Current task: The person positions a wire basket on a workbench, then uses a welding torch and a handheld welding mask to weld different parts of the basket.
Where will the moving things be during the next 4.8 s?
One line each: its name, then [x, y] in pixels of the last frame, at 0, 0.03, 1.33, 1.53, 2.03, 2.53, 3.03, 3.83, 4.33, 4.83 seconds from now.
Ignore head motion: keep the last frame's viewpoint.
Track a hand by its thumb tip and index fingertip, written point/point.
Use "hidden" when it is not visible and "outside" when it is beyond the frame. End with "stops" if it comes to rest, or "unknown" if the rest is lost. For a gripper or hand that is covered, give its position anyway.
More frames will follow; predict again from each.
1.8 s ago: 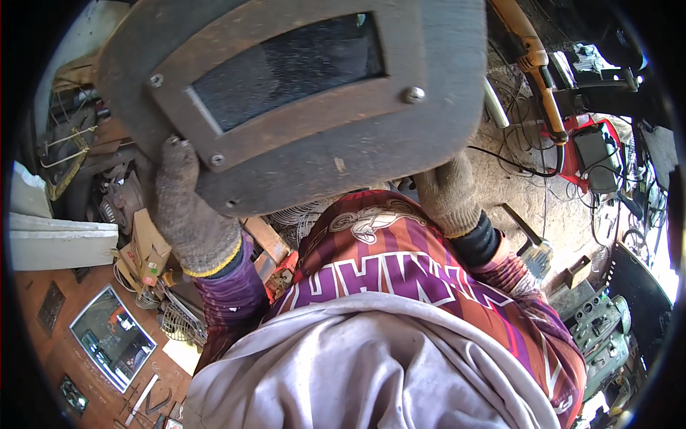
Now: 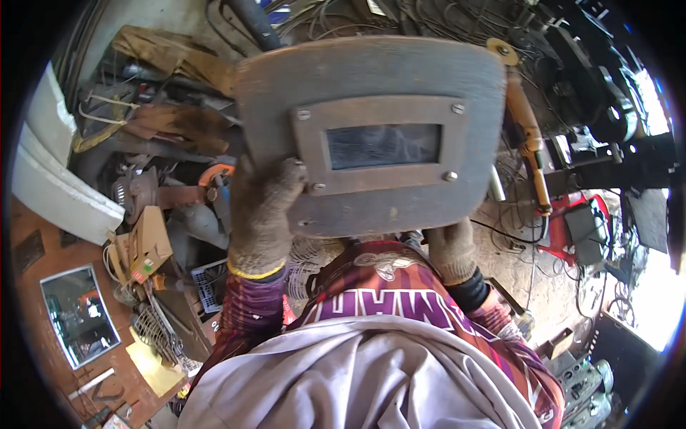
handheld welding mask: [375, 139] [374, 138] [377, 140] [383, 146] [388, 148] [387, 149] [385, 151] [364, 141] [362, 140] [359, 142]
left hand: [303, 162]/[290, 127] [293, 160]/[278, 127] [293, 159]/[280, 135] [300, 164]/[284, 136] [301, 165]/[287, 138] [299, 170]/[288, 145] [291, 167]/[289, 147] [277, 160]/[257, 125] [278, 162]/[258, 130] [269, 168]/[249, 134]

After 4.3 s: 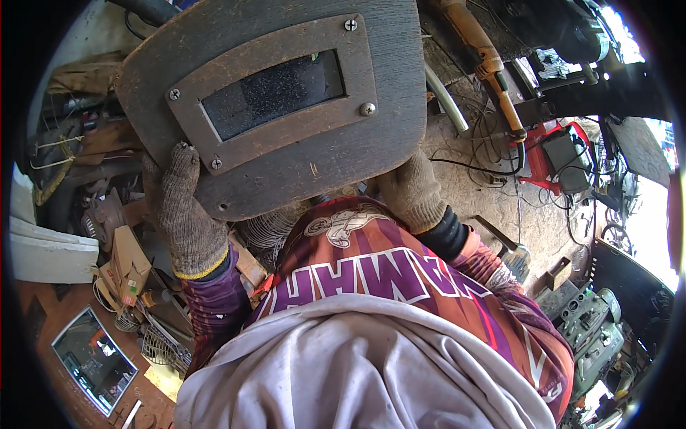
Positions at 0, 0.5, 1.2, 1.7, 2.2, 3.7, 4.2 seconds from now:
handheld welding mask: [274, 98] [274, 101] [275, 102] [168, 109] [225, 121] [230, 107] [167, 115]
welding torch (electrode holder): hidden hidden hidden [406, 95] [397, 120] [438, 100] [385, 102]
left hand: [184, 150]/[168, 123] [181, 158]/[162, 130] [177, 155]/[160, 130] [105, 194]/[110, 162] [144, 190]/[145, 159] [159, 182]/[164, 156] [118, 190]/[126, 164]
right hand: [378, 162]/[384, 133] [379, 160]/[379, 136] [375, 155]/[378, 130] [399, 156]/[409, 133] [405, 174]/[415, 149] [410, 162]/[424, 137] [387, 158]/[392, 144]

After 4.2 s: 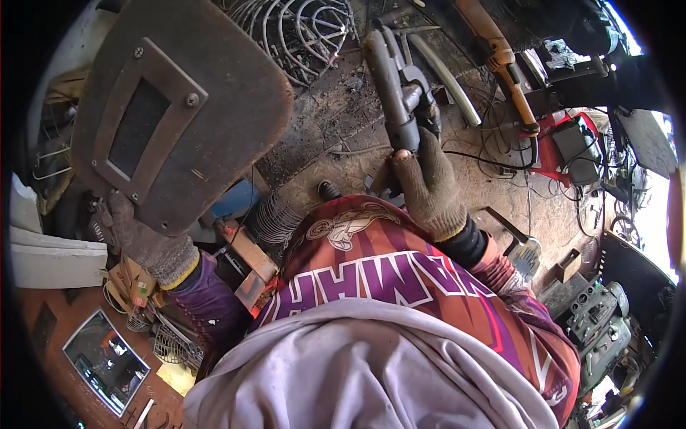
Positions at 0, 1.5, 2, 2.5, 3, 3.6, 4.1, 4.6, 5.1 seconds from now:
handheld welding mask: [169, 116] [270, 77] [187, 100] [250, 98] [318, 79] [304, 71] [132, 106] [168, 104] [222, 91]
welding torch (electrode holder): [397, 97] hidden [402, 83] [403, 84] hidden hidden [402, 84] [394, 84] [403, 90]
left hand: [123, 195]/[130, 168] [161, 159]/[156, 122] [119, 188]/[127, 151] [159, 170]/[159, 135] [215, 141]/[193, 119] [195, 128]/[179, 89] [80, 209]/[89, 174] [105, 196]/[112, 166] [125, 181]/[128, 149]
right hand: [401, 155]/[405, 140] [417, 128]/[406, 123] [415, 130]/[407, 128] [408, 127]/[400, 128] [413, 137]/[408, 126] [420, 128]/[409, 120] [415, 134]/[406, 127] [404, 135]/[400, 127] [402, 134]/[397, 125]

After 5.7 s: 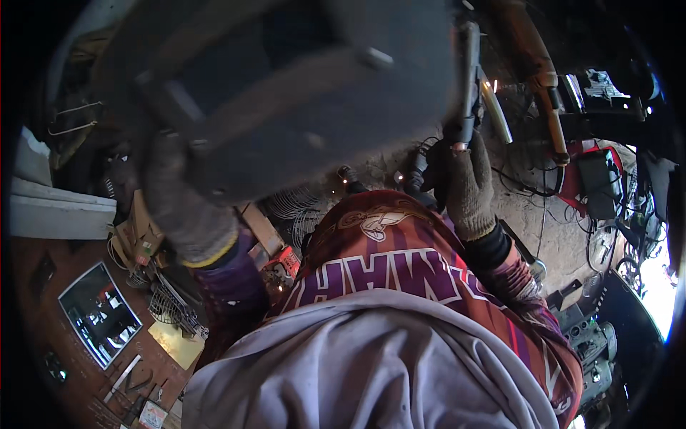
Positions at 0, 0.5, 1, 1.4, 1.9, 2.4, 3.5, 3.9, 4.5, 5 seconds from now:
handheld welding mask: [268, 64] [168, 100] [211, 92] [252, 94] [338, 100] [312, 95] [211, 92] [262, 90] [226, 78] [247, 87]
welding torch (electrode holder): [466, 88] [431, 93] [422, 95] [434, 103] hidden hidden [417, 94] [427, 93] [442, 92] [430, 99]
left hand: [154, 157]/[160, 116] [117, 190]/[129, 157] [131, 176]/[135, 151] [156, 170]/[157, 132] [234, 162]/[209, 131] [210, 164]/[188, 148] [135, 179]/[132, 159] [168, 160]/[162, 123] [135, 176]/[147, 140] [154, 163]/[160, 126]
right hand: [454, 146]/[446, 131] [432, 149]/[425, 141] [422, 151]/[420, 141] [419, 151]/[415, 142] [418, 172]/[424, 152] [422, 168]/[427, 145] [418, 152]/[419, 141] [419, 153]/[423, 127] [435, 149]/[431, 130] [420, 155]/[420, 141]

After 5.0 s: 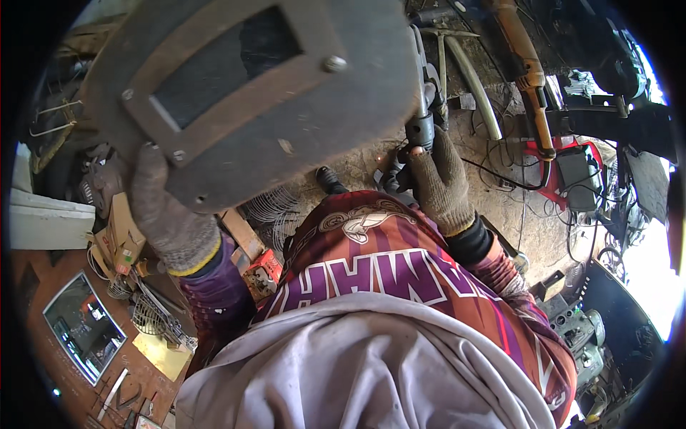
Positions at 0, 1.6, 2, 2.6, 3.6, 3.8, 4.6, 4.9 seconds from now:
handheld welding mask: [241, 77] [220, 69] [226, 70] [303, 78] [196, 79] [190, 81] [311, 80] [339, 91]
left hand: [138, 159]/[145, 119] [124, 159]/[145, 116] [119, 171]/[130, 130] [178, 146]/[167, 111] [121, 166]/[118, 145] [112, 169]/[116, 143] [192, 143]/[175, 111] [217, 146]/[190, 115]
right hand: [414, 151]/[412, 138] [422, 146]/[430, 120] [423, 145]/[429, 119] [429, 153]/[441, 127] [421, 158]/[440, 122] [420, 157]/[438, 121] [421, 156]/[421, 133] [422, 162]/[424, 138]

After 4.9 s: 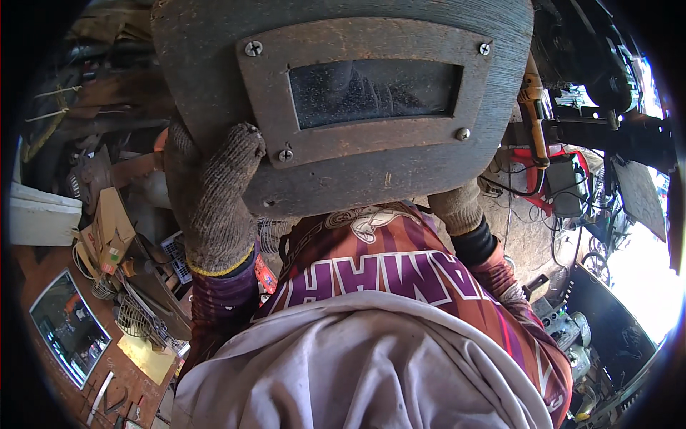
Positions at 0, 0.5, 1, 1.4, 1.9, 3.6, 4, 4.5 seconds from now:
handheld welding mask: [362, 91] [182, 65] [196, 71] [195, 74] [199, 77] [263, 64] [185, 76] [200, 74]
welding torch (electrode holder): hidden [435, 98] [427, 98] [411, 114] [437, 95] [450, 98] [407, 112] [406, 110]
left hand: [234, 136]/[204, 102] [101, 160]/[114, 130] [129, 158]/[110, 142] [115, 162]/[114, 139] [116, 160]/[126, 130] [156, 158]/[141, 134] [99, 173]/[109, 141] [116, 169]/[117, 140]
right hand: [425, 166]/[427, 143] [429, 156]/[433, 134] [422, 157]/[430, 134] [422, 167]/[438, 137] [426, 158]/[445, 130] [440, 159]/[446, 128] [414, 167]/[432, 134] [419, 158]/[429, 142]

